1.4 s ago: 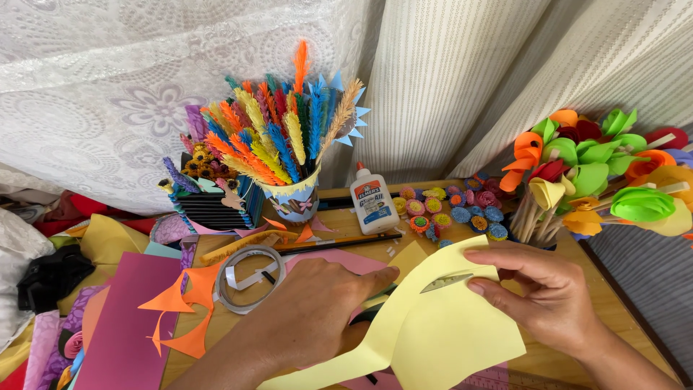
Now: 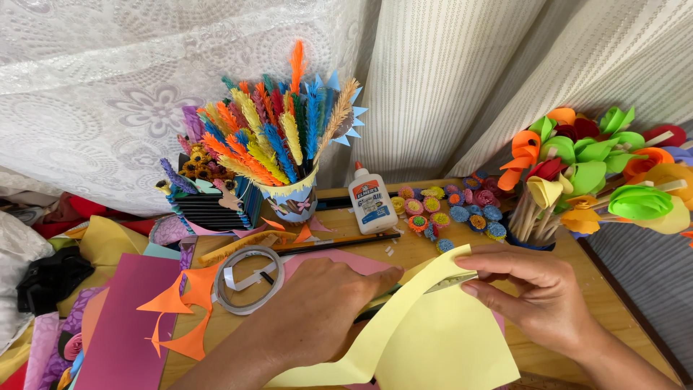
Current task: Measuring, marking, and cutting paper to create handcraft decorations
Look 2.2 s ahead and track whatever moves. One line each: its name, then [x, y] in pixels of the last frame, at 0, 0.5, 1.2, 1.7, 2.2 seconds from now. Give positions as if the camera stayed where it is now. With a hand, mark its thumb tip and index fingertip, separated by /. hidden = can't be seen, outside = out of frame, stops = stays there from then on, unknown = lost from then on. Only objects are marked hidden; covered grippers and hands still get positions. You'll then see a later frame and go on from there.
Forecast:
teal-handled scissors: [398, 295] [389, 297] [331, 262] [355, 302] [405, 305]
pale yellow paper sheet: [444, 338] [442, 338] [527, 334] [585, 347] [555, 337]
pale yellow paper strip: [381, 323] [378, 322] [472, 255] [551, 282] [578, 247]
left hand: [364, 326]/[402, 275] [376, 320]/[405, 289] [295, 291]/[299, 272] [325, 318]/[325, 306] [366, 318]/[369, 308]
right hand: [468, 289]/[460, 262] [467, 288]/[460, 262] [592, 305]/[596, 261] [652, 342]/[652, 303] outside/[662, 329]

